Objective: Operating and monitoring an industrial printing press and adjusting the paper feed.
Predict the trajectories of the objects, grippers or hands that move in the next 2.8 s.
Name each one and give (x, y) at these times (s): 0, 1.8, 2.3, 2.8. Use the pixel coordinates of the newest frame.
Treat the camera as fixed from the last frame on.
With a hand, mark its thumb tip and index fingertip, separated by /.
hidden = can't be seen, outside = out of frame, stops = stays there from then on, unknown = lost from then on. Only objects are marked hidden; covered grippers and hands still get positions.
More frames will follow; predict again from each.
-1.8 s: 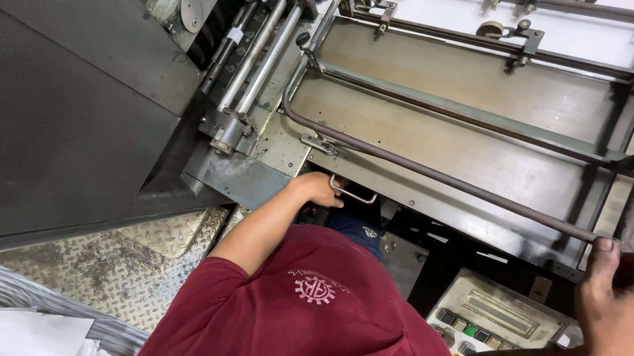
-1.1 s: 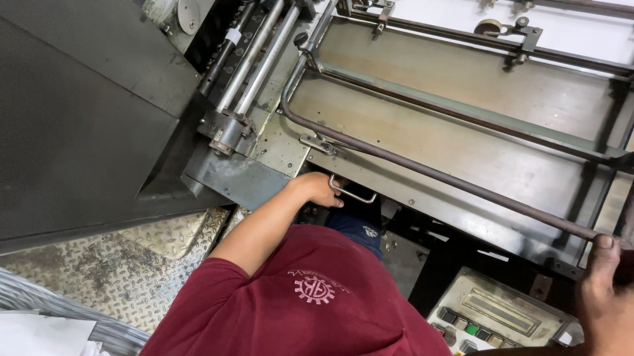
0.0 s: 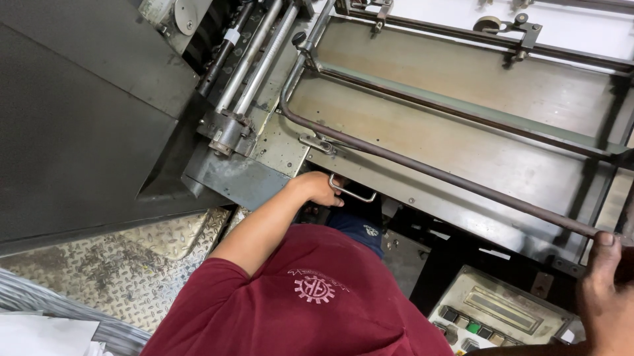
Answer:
left hand: (340, 207)/(336, 195) (346, 205)/(340, 196) (372, 216)/(370, 203) (369, 215)/(365, 204)
right hand: (606, 245)/(603, 247) (612, 226)/(597, 237) unknown

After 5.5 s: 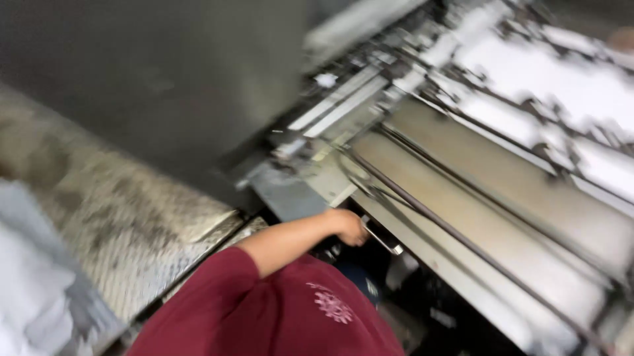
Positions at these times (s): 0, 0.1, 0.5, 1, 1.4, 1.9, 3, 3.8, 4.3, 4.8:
left hand: (357, 246)/(359, 242) (350, 236)/(354, 237) (348, 233)/(350, 232) (368, 246)/(369, 234) (371, 250)/(372, 237) (372, 251)/(373, 238) (329, 216)/(331, 206) (332, 238)/(342, 241) (354, 241)/(350, 230) (352, 240)/(346, 231)

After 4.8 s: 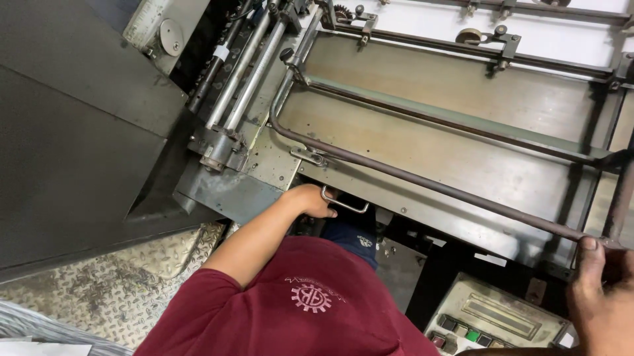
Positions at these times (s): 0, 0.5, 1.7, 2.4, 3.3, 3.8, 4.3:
left hand: (333, 217)/(326, 209) (337, 215)/(329, 207) (345, 214)/(343, 200) (344, 211)/(339, 199) (335, 213)/(326, 207) stops
right hand: (592, 251)/(589, 263) (594, 251)/(592, 253) (613, 239)/(626, 259) (609, 237)/(626, 261) (589, 238)/(594, 244) (588, 237)/(596, 247) (590, 243)/(595, 249)

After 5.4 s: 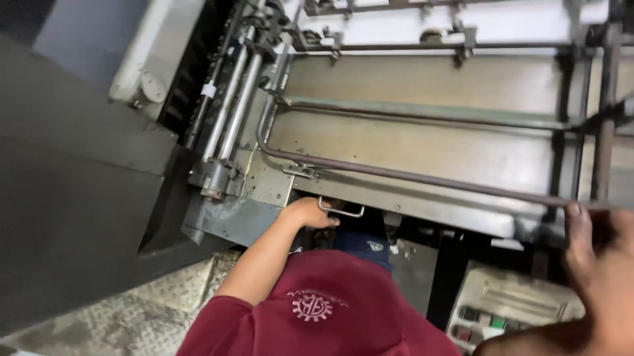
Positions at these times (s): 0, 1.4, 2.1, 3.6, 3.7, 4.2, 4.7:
left hand: (335, 225)/(326, 214) (348, 230)/(345, 214) (332, 217)/(333, 215) (332, 226)/(325, 222) stops
right hand: (577, 212)/(586, 224) (605, 228)/(626, 242) (580, 216)/(606, 236) (580, 226)/(580, 235) (580, 227)/(580, 233) (578, 228)/(580, 237) (565, 216)/(577, 223)

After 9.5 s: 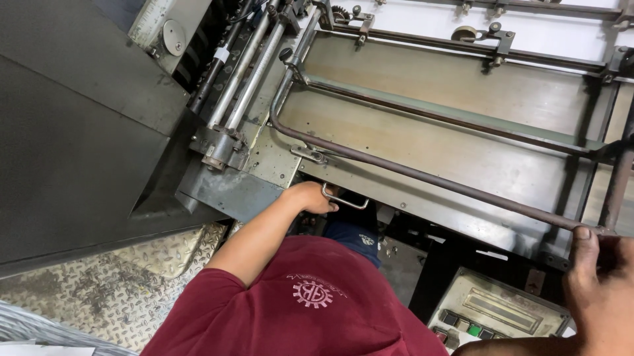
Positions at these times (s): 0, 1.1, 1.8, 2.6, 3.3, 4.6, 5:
right hand: (585, 240)/(590, 252) (586, 241)/(590, 252) (586, 238)/(592, 248) (586, 227)/(594, 232) (591, 241)/(604, 264) (582, 238)/(589, 254) (578, 236)/(584, 244)

